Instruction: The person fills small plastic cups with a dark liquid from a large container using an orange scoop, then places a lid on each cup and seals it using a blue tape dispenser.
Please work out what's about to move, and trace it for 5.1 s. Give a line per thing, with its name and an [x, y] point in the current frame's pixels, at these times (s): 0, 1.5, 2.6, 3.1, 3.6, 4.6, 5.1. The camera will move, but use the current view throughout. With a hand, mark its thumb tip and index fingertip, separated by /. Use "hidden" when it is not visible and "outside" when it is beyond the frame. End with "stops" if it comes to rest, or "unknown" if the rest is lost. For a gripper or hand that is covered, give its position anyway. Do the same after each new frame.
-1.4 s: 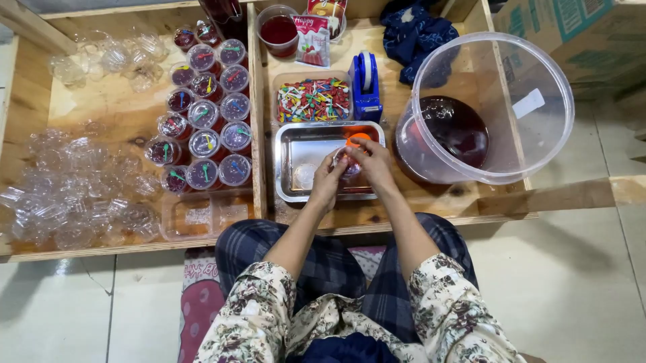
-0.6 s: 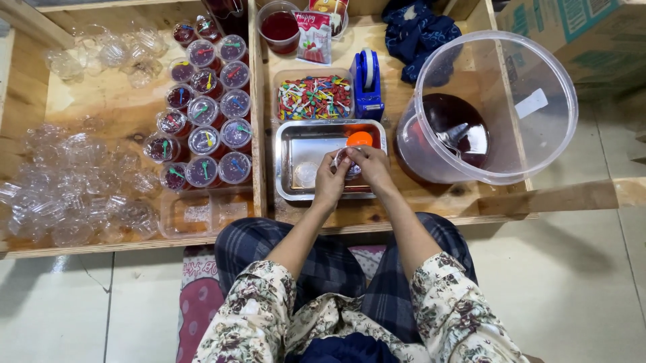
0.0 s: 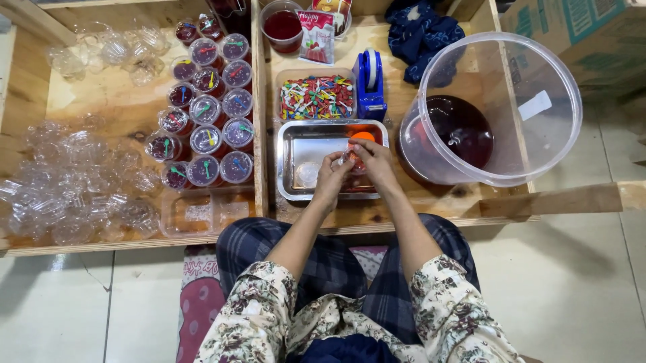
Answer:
small lidded plastic cup of dark red liquid: [350, 163] [349, 164] [350, 168] [349, 162] [346, 162] [348, 160] [337, 147]
left hand: [353, 160]/[342, 155] [339, 157]/[332, 156] [354, 164]/[346, 159] [344, 153]/[339, 151] [341, 152]/[341, 150] [345, 150]/[343, 146] [335, 143]/[330, 133]
right hand: [351, 148]/[347, 141] [352, 151]/[356, 147] [347, 157]/[349, 153] [348, 147]/[348, 138] [346, 153]/[347, 151] [347, 145]/[347, 143] [337, 143]/[341, 131]

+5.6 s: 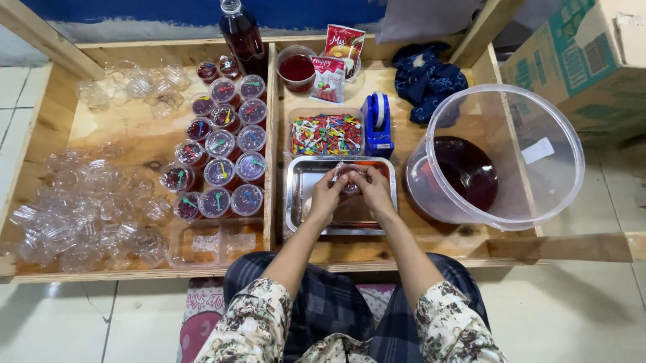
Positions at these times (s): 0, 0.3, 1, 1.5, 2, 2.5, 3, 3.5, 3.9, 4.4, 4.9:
small lidded plastic cup of dark red liquid: [349, 180] [351, 181] [337, 166] [318, 162] [315, 163] [319, 165] [322, 170] [302, 183] [263, 198] [250, 189] [249, 190]
tiny blue plastic spoon: hidden hidden hidden hidden hidden [318, 159] [317, 166] [296, 182] [272, 185] [248, 187] [247, 189]
left hand: [343, 174]/[340, 165] [345, 175]/[343, 165] [327, 164]/[319, 159] [305, 161]/[297, 158] [302, 163]/[293, 160] [310, 161]/[304, 159] [313, 165]/[309, 166] [287, 182]/[286, 181] [245, 206]/[241, 198] [240, 200]/[229, 195] [233, 204]/[225, 202]
right hand: [350, 173]/[353, 165] [349, 173]/[353, 166] [340, 145]/[337, 153] [329, 165]/[328, 156] [337, 156]/[329, 154] [316, 156]/[309, 152] [315, 180]/[308, 171] [287, 204]/[279, 195] [246, 220]/[236, 211] [236, 217]/[227, 204] [234, 216]/[224, 204]

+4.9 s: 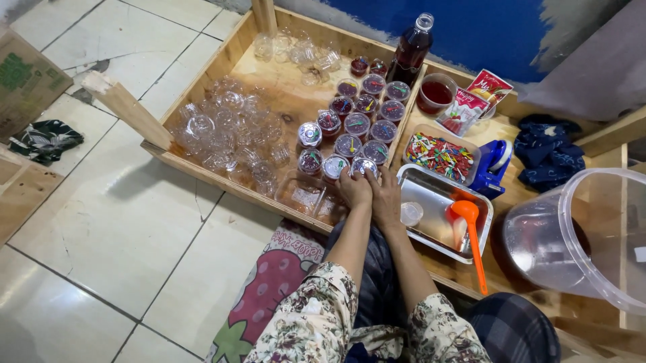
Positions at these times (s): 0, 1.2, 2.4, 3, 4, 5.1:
small clear plastic cup with hinged lid: hidden hidden [280, 180] [298, 176] [503, 222] [471, 207]
orange plastic scoop: [464, 212] [464, 212] [464, 212] [464, 212] [464, 212] [542, 213]
left hand: [357, 173]/[349, 168] [268, 178]/[261, 166] [273, 181]/[269, 181] [300, 180]/[302, 168] [492, 231]/[487, 209] [467, 204]/[464, 195]
right hand: [365, 182]/[364, 167] [283, 191]/[281, 177] [280, 189]/[276, 172] [297, 187]/[304, 171] [498, 241]/[507, 240] [554, 285]/[561, 259]

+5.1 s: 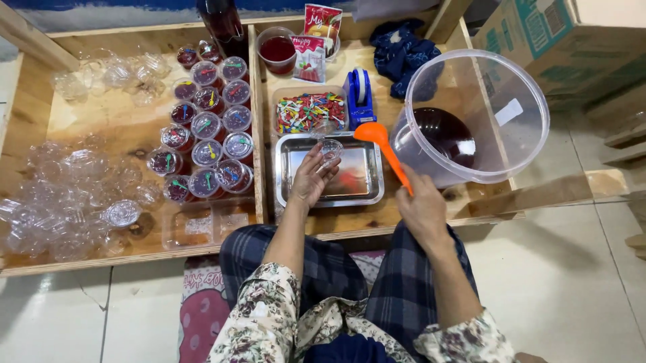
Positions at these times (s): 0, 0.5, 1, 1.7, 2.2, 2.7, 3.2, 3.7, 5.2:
small clear plastic cup with hinged lid: [329, 153] [333, 147] [336, 150] [341, 150] stops
orange plastic scoop: [370, 133] [457, 114] [443, 114] [424, 114] hidden hidden hidden hidden [414, 134]
left hand: [321, 153]/[320, 144] [324, 149]/[325, 137] [327, 148]/[330, 139] [332, 150]/[334, 140] stops
right hand: [405, 193]/[402, 166] [487, 130]/[489, 131] [438, 156]/[438, 160] [449, 117]/[450, 119] [457, 163]/[457, 165] [454, 120]/[451, 126] [445, 162]/[443, 161] [466, 133]/[461, 140] [427, 131]/[425, 132]

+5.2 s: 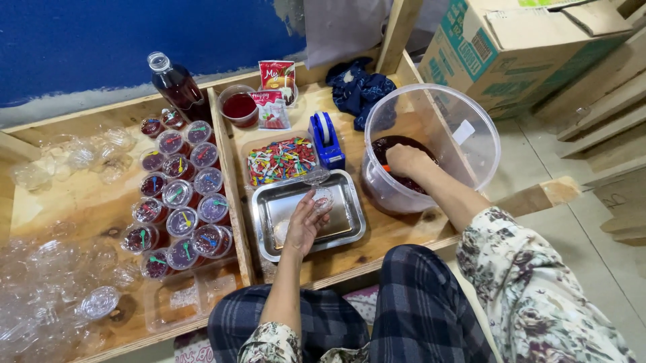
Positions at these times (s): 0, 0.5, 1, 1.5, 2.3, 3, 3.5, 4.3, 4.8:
orange plastic scoop: [387, 167] [393, 163] [387, 167] [388, 162] [391, 151] [405, 157] [414, 161] [410, 184] [402, 165]
right hand: [398, 166]/[396, 167] [414, 166]/[411, 168] [401, 163]/[398, 169] [412, 170]/[412, 168] [416, 156]/[415, 156] [414, 191]/[415, 193] [435, 153]/[431, 160] [419, 180]/[418, 179] [427, 160]/[424, 162]

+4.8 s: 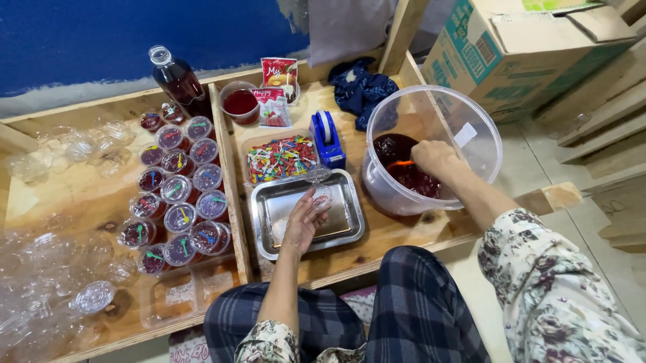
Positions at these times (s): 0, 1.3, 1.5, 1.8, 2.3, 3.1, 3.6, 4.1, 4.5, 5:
orange plastic scoop: [400, 165] [401, 146] [399, 147] [397, 149] [393, 153] [401, 153] [386, 159] [327, 191] [324, 189] [317, 194]
right hand: [424, 161]/[421, 163] [427, 145]/[424, 149] [426, 157]/[423, 164] [393, 184]/[399, 189] [428, 155]/[430, 161] [450, 172]/[449, 163] [463, 184]/[463, 169] [382, 215]/[376, 204] [379, 216]/[367, 200] [382, 221]/[362, 208]

